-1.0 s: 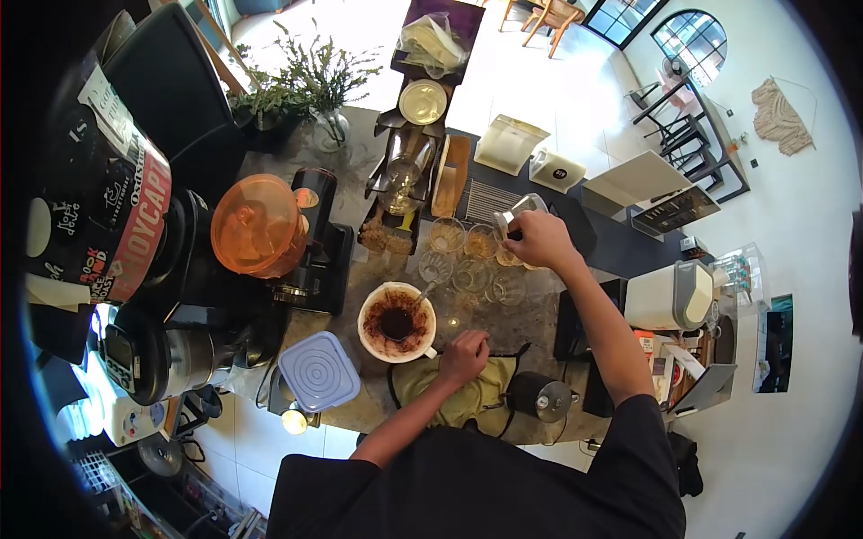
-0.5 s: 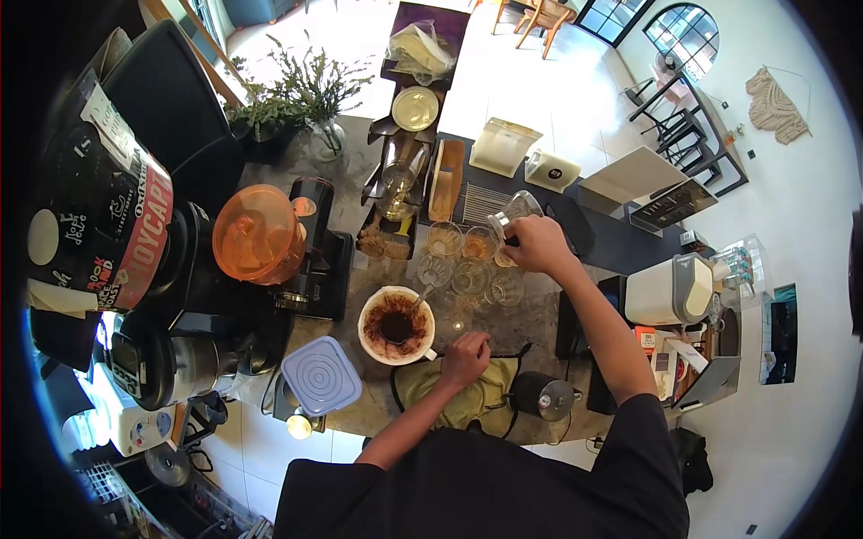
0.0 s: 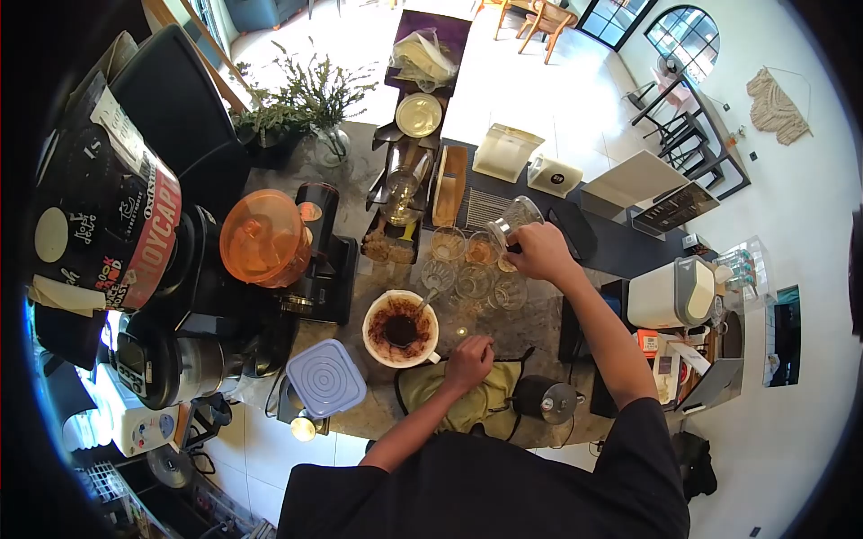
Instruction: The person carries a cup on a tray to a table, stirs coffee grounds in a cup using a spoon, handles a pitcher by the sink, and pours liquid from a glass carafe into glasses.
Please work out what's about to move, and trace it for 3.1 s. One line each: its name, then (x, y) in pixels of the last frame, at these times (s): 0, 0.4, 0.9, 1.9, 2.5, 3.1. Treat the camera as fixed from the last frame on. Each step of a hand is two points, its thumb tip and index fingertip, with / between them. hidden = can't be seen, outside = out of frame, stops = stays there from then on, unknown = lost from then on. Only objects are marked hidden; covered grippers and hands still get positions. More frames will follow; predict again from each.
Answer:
glass carafe: (515, 224) (512, 224) (512, 227) (431, 413) (430, 396) hidden
white coffee dripper with filter and grounds: (401, 329) (401, 329) (401, 329) (401, 329) (399, 325) (433, 396)
left hand: (487, 347)/(488, 342) (488, 347)/(489, 341) (488, 350)/(492, 342) (439, 438)/(417, 386) (434, 419)/(413, 375) (432, 419)/(415, 384)
right hand: (509, 260)/(511, 249) (512, 264)/(515, 263) (514, 272)/(513, 272) (462, 425)/(457, 424) (432, 350)/(423, 345) (470, 415)/(458, 416)

